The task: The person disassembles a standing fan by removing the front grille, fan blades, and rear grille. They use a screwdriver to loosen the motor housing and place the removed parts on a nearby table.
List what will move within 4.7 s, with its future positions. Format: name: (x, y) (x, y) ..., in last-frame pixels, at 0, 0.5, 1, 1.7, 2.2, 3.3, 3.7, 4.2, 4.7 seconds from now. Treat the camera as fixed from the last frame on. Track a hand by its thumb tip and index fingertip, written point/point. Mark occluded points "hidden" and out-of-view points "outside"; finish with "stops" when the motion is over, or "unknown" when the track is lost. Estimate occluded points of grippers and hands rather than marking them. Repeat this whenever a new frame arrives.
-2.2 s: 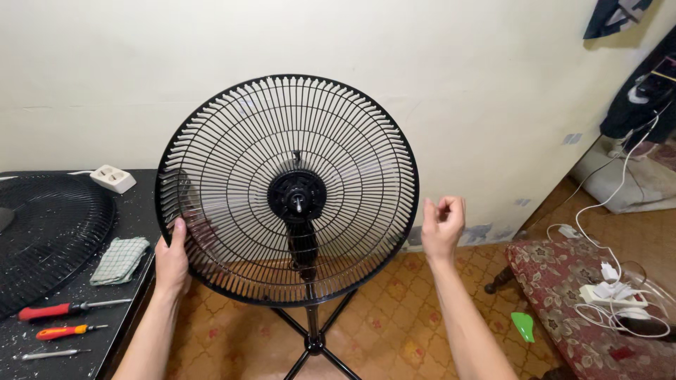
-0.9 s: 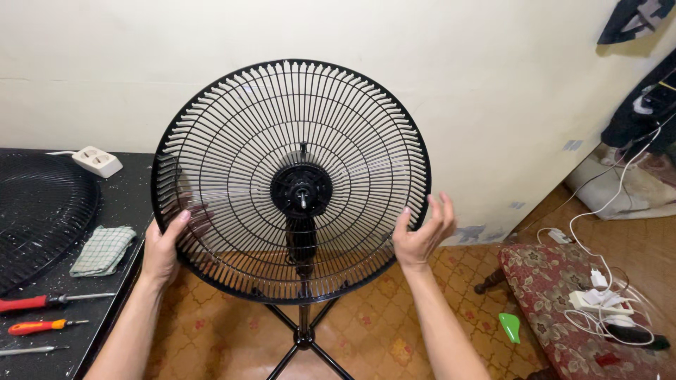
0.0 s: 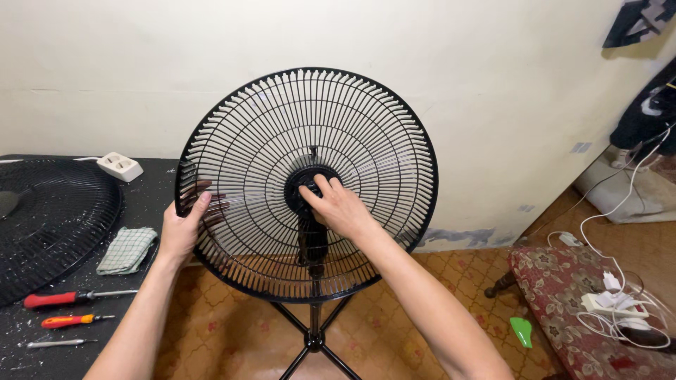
left hand: (206, 195)/(209, 188) (214, 197)/(213, 189) (219, 200)/(216, 187) (218, 201)/(215, 190) (238, 207)/(229, 196) (319, 207)/(325, 180) (327, 206)/(313, 180) (307, 224)/(309, 182) (314, 206)/(316, 172)
right hand: (317, 212)/(303, 187) (315, 208)/(306, 185) (311, 209)/(311, 181) (326, 208)/(292, 198) (423, 176)/(451, 155) (421, 195)/(422, 181) (422, 189)/(421, 184) (417, 196)/(427, 196) (417, 191)/(435, 163)

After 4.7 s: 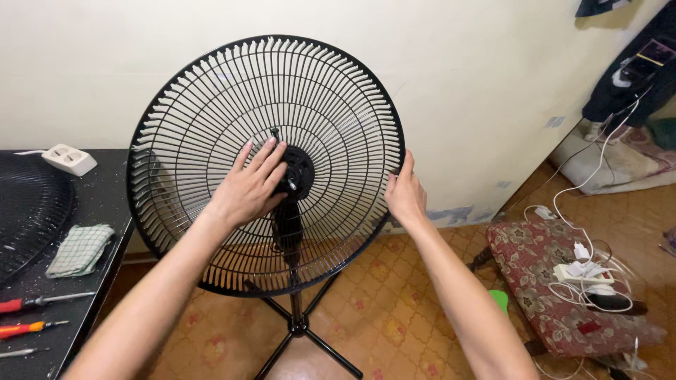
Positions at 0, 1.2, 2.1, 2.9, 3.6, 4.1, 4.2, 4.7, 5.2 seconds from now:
black rear fan grille: (277, 171) (274, 183) (276, 181) (270, 185) (270, 185) (272, 185) (273, 184) (272, 186) (275, 182)
black plastic ring nut: (287, 178) (280, 189) (281, 189) (276, 194) (276, 195) (279, 193) (280, 192) (278, 195) (280, 189)
left hand: (281, 198)/(281, 162) (286, 207)/(272, 175) (281, 214)/(265, 180) (286, 205)/(277, 180) (283, 210)/(282, 169) (272, 224)/(263, 186) (269, 229)/(264, 195) (283, 207)/(291, 174) (277, 203)/(265, 181)
right hand: (390, 178)/(407, 149) (393, 198)/(398, 184) stops

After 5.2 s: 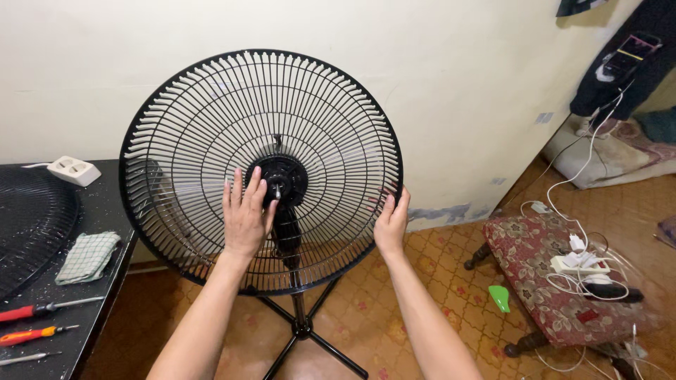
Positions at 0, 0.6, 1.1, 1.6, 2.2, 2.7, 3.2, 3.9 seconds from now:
left hand: (276, 201)/(263, 180) (292, 199)/(292, 176) (282, 208)/(263, 182) (283, 206)/(287, 177) (277, 207)/(297, 182) (278, 206)/(278, 175) (277, 209)/(303, 184) (274, 207)/(269, 175)

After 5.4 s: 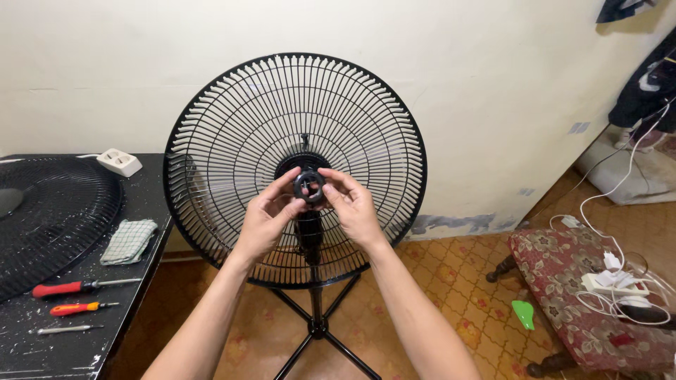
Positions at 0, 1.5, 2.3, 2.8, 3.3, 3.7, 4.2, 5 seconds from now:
black plastic ring nut: (309, 187) (177, 208) (165, 239) (176, 237) (184, 233) (139, 216) outside outside
left hand: (302, 204)/(299, 170) (179, 232)/(158, 196) (80, 235)/(149, 200) (83, 223)/(158, 158) (99, 211)/(170, 155) (154, 246)/(129, 195) (10, 326)/outside outside
right hand: (325, 187)/(318, 171) (201, 226)/(196, 191) (187, 256)/(181, 216) (185, 260)/(195, 216) (194, 257)/(205, 215) (168, 239)/(159, 195) (30, 306)/(7, 280) (81, 369)/(67, 366)

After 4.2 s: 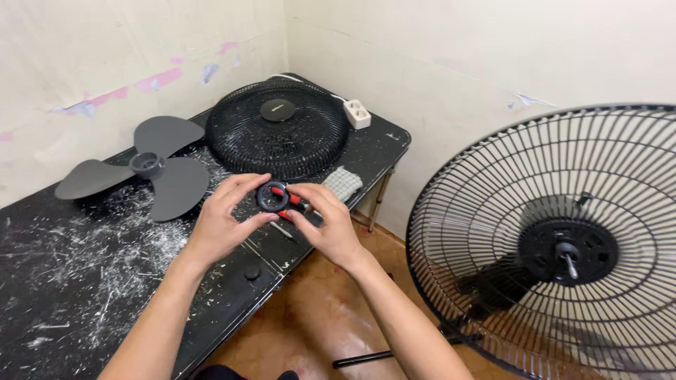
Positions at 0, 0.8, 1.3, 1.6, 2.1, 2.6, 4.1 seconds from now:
black plastic ring nut: (272, 196) (227, 244) (229, 245) (227, 248) (229, 250) (238, 252) (238, 252)
left hand: (273, 220)/(265, 175) (235, 260)/(224, 226) (236, 266)/(223, 223) (236, 270)/(225, 224) (236, 270)/(224, 224) (234, 271)/(219, 223) (220, 268)/(216, 227)
right hand: (290, 215)/(291, 189) (266, 260)/(261, 251) (268, 260)/(262, 252) (268, 261)/(263, 254) (269, 262)/(264, 255) (283, 269)/(277, 261) (292, 286)/(286, 275)

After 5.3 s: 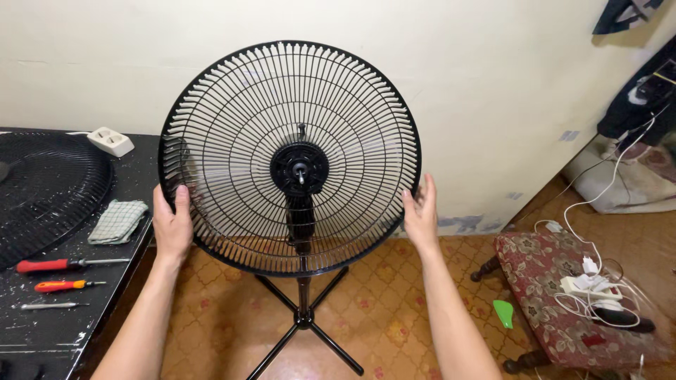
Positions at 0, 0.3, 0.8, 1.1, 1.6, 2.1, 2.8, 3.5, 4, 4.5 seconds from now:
black rear fan grille: (297, 166) (294, 161) (299, 165) (297, 163) (301, 161) (294, 156) (290, 149) (281, 139) (274, 136) (269, 104)
left hand: (179, 187)/(174, 178) (153, 190)/(192, 180) (168, 184)/(202, 178) (160, 188)/(199, 181) (141, 191)/(182, 176) (101, 181)/(158, 154) (87, 159)/(161, 146) (23, 125)/(118, 119) (25, 132)/(86, 119) (2, 138)/(72, 157)
right hand: (408, 191)/(425, 174) (400, 195)/(399, 184) (401, 199)/(403, 187) (404, 198)/(405, 188) (423, 199)/(424, 181) (447, 192)/(431, 169) (447, 179)/(428, 160) (454, 160)/(433, 148) (426, 178)/(423, 163) (428, 157)/(422, 150)

